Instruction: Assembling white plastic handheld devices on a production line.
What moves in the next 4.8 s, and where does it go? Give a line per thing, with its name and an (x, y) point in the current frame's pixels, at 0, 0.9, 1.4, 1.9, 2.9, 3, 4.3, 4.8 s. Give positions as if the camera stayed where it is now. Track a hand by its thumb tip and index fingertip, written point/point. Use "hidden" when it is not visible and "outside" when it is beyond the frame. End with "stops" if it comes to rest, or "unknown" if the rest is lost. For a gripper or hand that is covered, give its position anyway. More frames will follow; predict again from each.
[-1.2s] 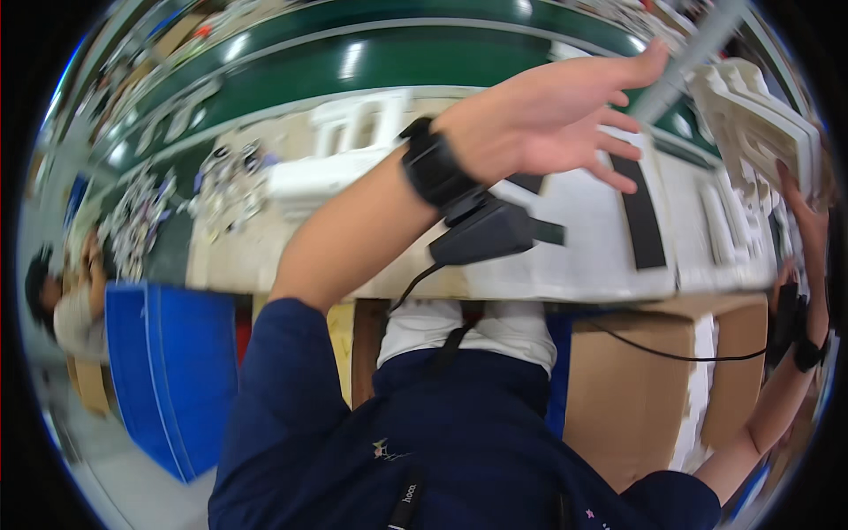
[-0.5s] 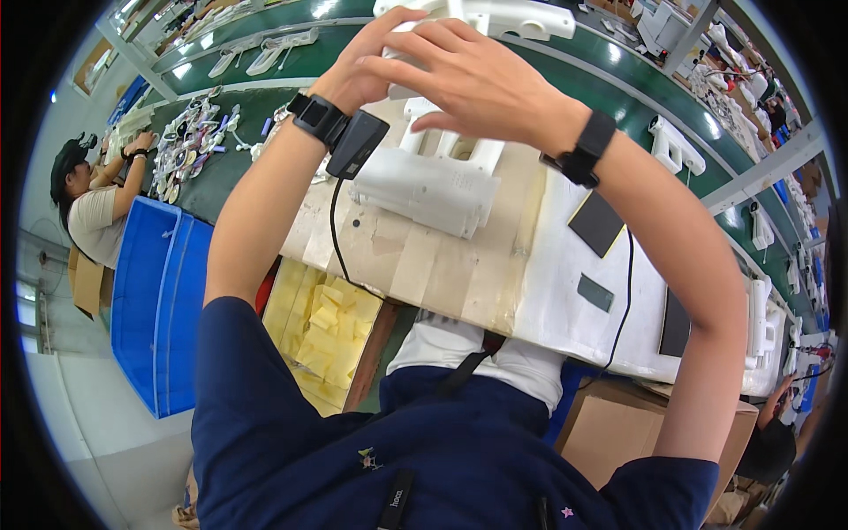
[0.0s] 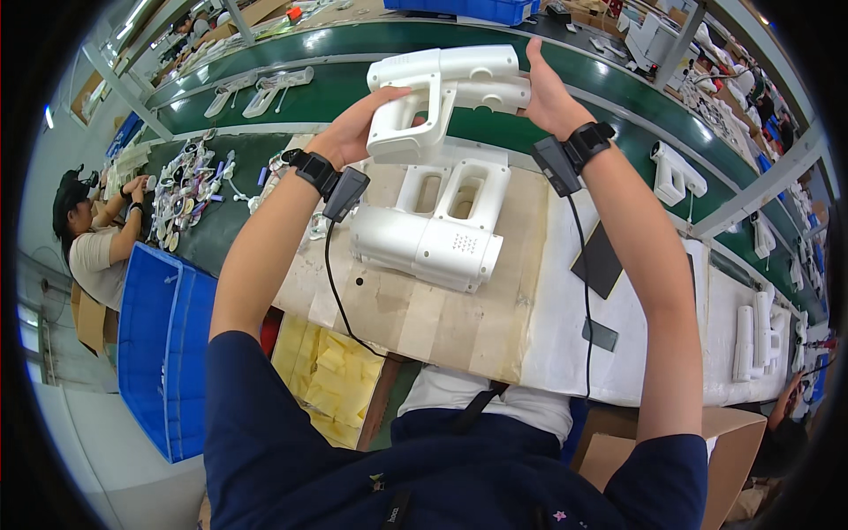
stack of white plastic device shells: (435, 95) (436, 141) (426, 148) (579, 210) (579, 210) (579, 210) hidden hidden
stack of white plastic device shells: hidden hidden hidden hidden outside outside (664, 138) (415, 57)
left hand: (406, 88)/(419, 92) (430, 147)/(432, 149) (407, 144)/(411, 154) (404, 325)/(427, 311) (537, 317)/(543, 309) (535, 315)/(541, 308) (673, 17)/(689, 110) (380, 68)/(398, 71)
right hand: (532, 37)/(501, 68) (500, 100)/(486, 124) (514, 95)/(514, 117) unknown

